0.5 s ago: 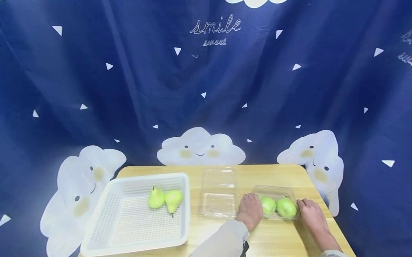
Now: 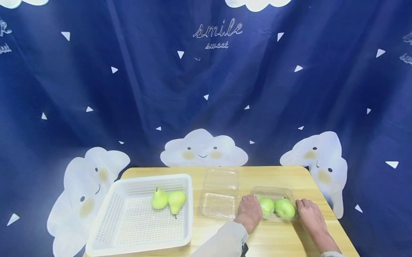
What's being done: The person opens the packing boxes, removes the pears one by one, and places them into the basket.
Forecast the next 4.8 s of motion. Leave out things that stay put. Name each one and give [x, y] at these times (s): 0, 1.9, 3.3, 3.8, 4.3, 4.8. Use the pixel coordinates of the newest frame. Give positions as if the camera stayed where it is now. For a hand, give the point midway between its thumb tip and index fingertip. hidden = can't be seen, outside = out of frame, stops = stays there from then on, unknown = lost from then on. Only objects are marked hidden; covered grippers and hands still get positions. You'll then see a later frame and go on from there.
green pear: [267, 206] [259, 210] [261, 215] stops
left hand: [254, 203] [252, 217] [255, 221] stops
right hand: [300, 206] [290, 202] [285, 197] [286, 196] [289, 197] [291, 199]

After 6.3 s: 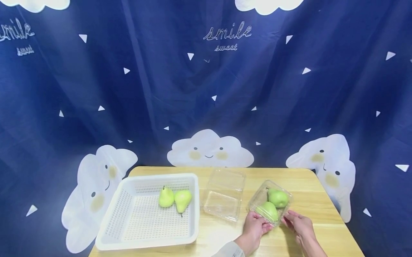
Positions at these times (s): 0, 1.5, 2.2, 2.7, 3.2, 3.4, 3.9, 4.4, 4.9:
right hand: [286, 214] [279, 216] [278, 218] [277, 217] [278, 219] [278, 219] [277, 217] [277, 216] [281, 214]

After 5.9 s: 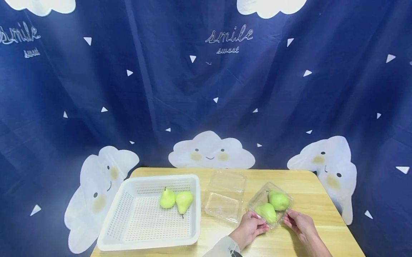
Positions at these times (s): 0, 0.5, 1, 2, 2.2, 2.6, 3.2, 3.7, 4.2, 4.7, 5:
green pear: [267, 212] [266, 210] [266, 207] [264, 207] [265, 207] [261, 205] [257, 202] [263, 197] [263, 196] [260, 195] [259, 194]
right hand: [285, 213] [287, 215] [286, 216] [295, 211] [296, 213] [291, 219] [279, 226] [280, 227] [280, 226] [272, 227] [270, 226]

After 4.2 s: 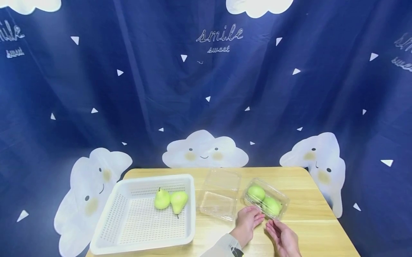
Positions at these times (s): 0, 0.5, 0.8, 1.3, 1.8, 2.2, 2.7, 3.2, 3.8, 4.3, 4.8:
right hand: [274, 222] [266, 223] [263, 223] [264, 224] [273, 220] [276, 217] [275, 218] stops

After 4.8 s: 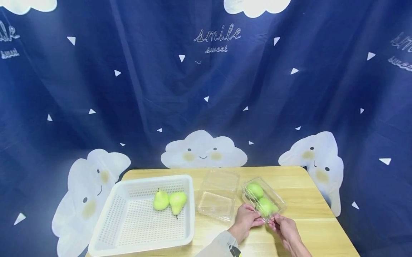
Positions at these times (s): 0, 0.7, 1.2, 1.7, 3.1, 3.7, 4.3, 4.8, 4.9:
right hand: [272, 218] [272, 215] [278, 213] [280, 212] [291, 194] [291, 193] [289, 195] [285, 197] [285, 198]

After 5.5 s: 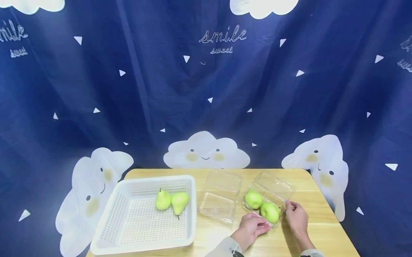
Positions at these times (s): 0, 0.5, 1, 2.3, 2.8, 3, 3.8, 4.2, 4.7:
green pear: [254, 200] [254, 200] [254, 200] [254, 200] [254, 200] [254, 200] [254, 200] [259, 208] [261, 207]
left hand: [265, 221] [266, 223] [267, 222] [256, 220] [255, 221] [254, 221] [259, 214] [258, 208] [256, 209]

